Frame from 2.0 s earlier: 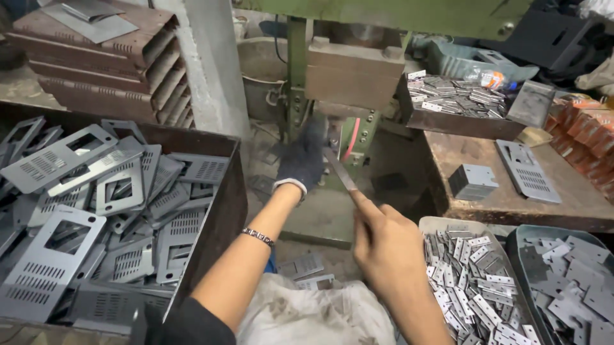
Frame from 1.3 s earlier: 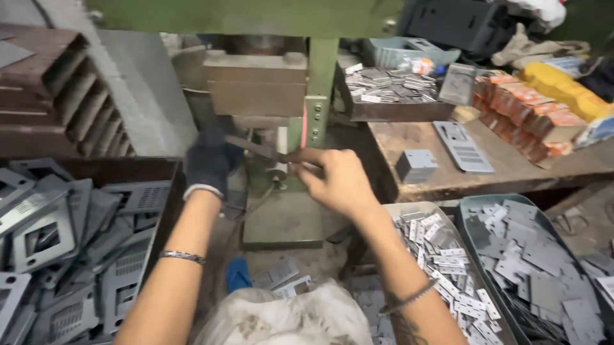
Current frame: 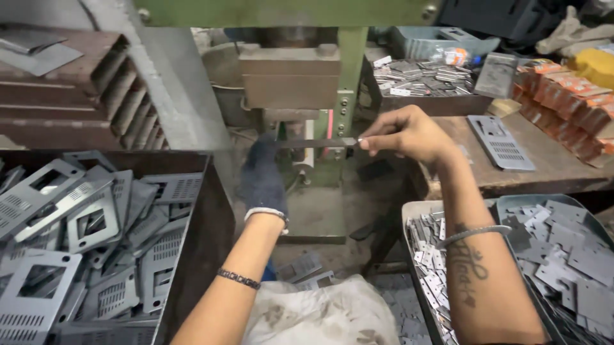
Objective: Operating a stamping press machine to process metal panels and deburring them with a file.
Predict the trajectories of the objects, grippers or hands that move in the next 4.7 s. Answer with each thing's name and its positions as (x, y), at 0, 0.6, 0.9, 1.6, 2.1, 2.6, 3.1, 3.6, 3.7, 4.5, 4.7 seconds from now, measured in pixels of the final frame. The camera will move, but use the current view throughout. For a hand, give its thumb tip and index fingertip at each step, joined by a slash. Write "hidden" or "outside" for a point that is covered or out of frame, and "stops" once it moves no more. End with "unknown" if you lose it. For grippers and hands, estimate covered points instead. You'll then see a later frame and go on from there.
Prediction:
flat metal hand file: (319, 143) (312, 149) (290, 142) (311, 141) (286, 145) (308, 143) (335, 142) (301, 142) (322, 142) (334, 143) (316, 145)
left hand: (266, 141)/(273, 136) (257, 152)/(264, 150) (234, 145)/(242, 142) (258, 141)/(265, 133) (243, 146)/(244, 136) (255, 149)/(258, 142) (281, 145)/(287, 142) (256, 151)/(254, 143) (275, 145)/(272, 141) (281, 139)/(285, 138) (261, 141)/(272, 145)
right hand: (365, 145)/(366, 143) (358, 149)/(358, 148) (333, 142)/(337, 143) (356, 142)/(357, 143) (329, 146)/(332, 148) (354, 143)/(356, 143) (381, 143)/(381, 144) (345, 145)/(350, 146) (368, 144)/(370, 145) (380, 151)/(383, 153) (361, 150)/(365, 153)

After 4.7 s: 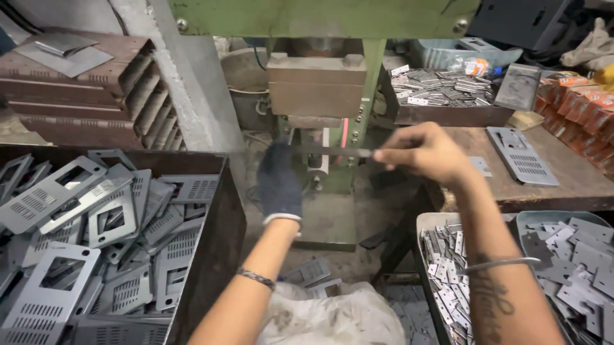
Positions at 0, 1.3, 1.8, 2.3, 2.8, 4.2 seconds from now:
flat metal hand file: (335, 151) (351, 153) (303, 147) (344, 159) (312, 143) (316, 160)
left hand: (281, 145)/(291, 149) (303, 149)/(305, 144) (256, 136)/(265, 140) (293, 138)/(300, 148) (279, 105)/(281, 113) (284, 120)/(282, 120)
right hand: (380, 158)/(383, 161) (399, 161)/(402, 165) (346, 156)/(347, 152) (386, 183)/(378, 161) (330, 170)/(328, 156) (328, 191)/(326, 174)

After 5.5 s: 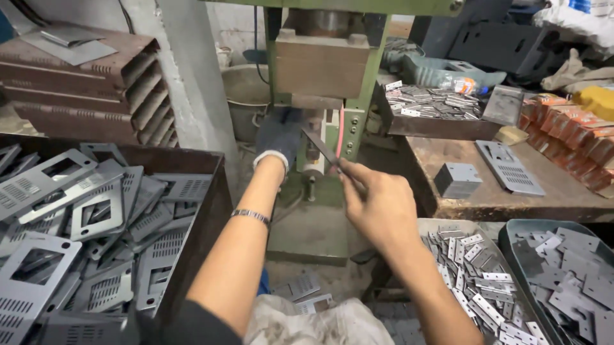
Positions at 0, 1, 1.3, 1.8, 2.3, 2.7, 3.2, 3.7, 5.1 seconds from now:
flat metal hand file: (326, 153) (330, 168) (319, 146) (323, 160) (321, 156) (321, 154) (326, 162) (317, 139) (329, 172)
left hand: (297, 109)/(292, 111) (302, 126)/(303, 131) (297, 108)/(290, 109) (294, 122)/(295, 127) (295, 117)/(289, 117) (295, 118)/(291, 122) (299, 121)/(292, 121) (296, 107)/(288, 106) (304, 129)/(302, 135)
right hand: (343, 180)/(343, 164) (354, 203)/(352, 181) (334, 172)/(333, 158) (343, 192)/(343, 173) (340, 187)/(339, 172) (341, 185)/(340, 169) (346, 199)/(344, 181) (335, 162)/(334, 150) (350, 212)/(349, 192)

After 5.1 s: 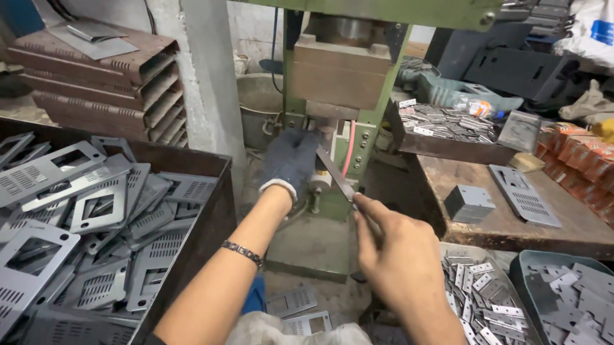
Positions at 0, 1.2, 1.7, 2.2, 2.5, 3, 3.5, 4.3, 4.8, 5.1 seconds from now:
flat metal hand file: (337, 176) (323, 148) (334, 175) (322, 148) (332, 172) (324, 148) (337, 176) (328, 158) (332, 166) (320, 147)
left hand: (314, 133)/(311, 138) (307, 113)/(301, 113) (312, 132)/(308, 133) (307, 116)/(299, 118) (314, 130)/(305, 132) (307, 111)/(300, 111) (317, 134)/(312, 135) (311, 115)/(303, 116) (312, 129)/(309, 131) (303, 116)/(298, 116)
right hand: (357, 218)/(356, 198) (338, 171)/(341, 159) (351, 217)/(350, 196) (336, 173)/(336, 163) (352, 213)/(352, 196) (343, 173)/(344, 161) (355, 217)/(356, 198) (340, 188)/(342, 174) (347, 199)/(348, 185) (330, 171)/(334, 162)

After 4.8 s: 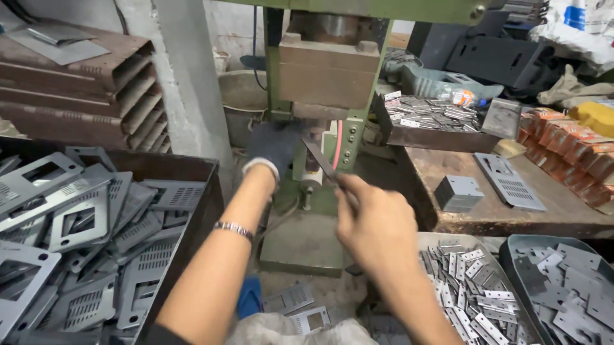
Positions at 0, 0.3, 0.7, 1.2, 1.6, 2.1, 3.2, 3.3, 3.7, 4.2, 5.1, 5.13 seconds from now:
flat metal hand file: (321, 162) (307, 143) (327, 176) (307, 142) (318, 170) (309, 143) (316, 177) (315, 173) (309, 143) (330, 160) (349, 149) (346, 148)
left hand: (298, 125)/(295, 127) (288, 112)/(284, 113) (302, 134)/(306, 141) (289, 122)/(285, 119) (292, 132)/(294, 133) (287, 116)/(286, 113) (293, 139)/(290, 139) (291, 132)/(287, 132) (288, 107)/(282, 108) (292, 127)/(298, 127) (302, 142)/(297, 142) (299, 142)/(296, 142)
right hand: (338, 195)/(339, 181) (320, 167)/(322, 158) (351, 225)/(351, 200) (321, 165)/(324, 158) (339, 212)/(340, 193) (327, 171)/(329, 163) (338, 225)/(336, 197) (334, 210)/(332, 185) (324, 170)/(325, 159) (383, 212)/(364, 170) (392, 151)/(399, 161) (387, 150)/(396, 161)

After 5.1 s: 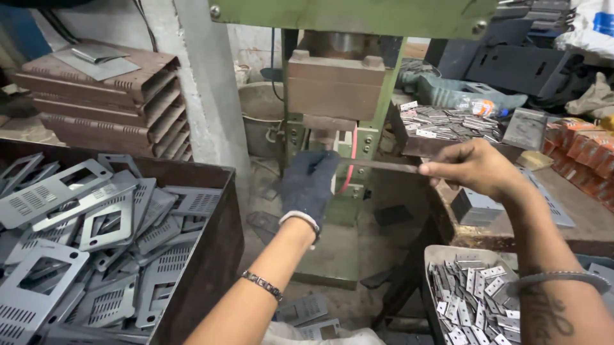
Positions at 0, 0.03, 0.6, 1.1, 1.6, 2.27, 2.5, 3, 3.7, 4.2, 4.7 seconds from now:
flat metal hand file: (380, 166) (377, 165) (374, 162) (340, 157) (331, 158) (360, 160) (324, 160) (341, 161) (374, 168) (385, 228) (379, 165)
left hand: (333, 158)/(328, 158) (330, 158)/(326, 158) (323, 161)/(322, 156) (293, 155)/(293, 150) (283, 157)/(283, 153) (314, 158)/(313, 156) (278, 158)/(276, 154) (294, 163)/(294, 159) (324, 161)/(322, 156) (244, 176)/(257, 174) (268, 203)/(281, 204)
right hand: (425, 170)/(433, 180) (421, 169)/(430, 179) (419, 164)/(435, 174) (386, 158)/(403, 168) (376, 160)/(393, 170) (407, 164)/(421, 173) (369, 160)/(391, 168) (385, 161)/(405, 173) (417, 174)/(432, 185) (398, 273)/(395, 261) (412, 218)/(427, 190)

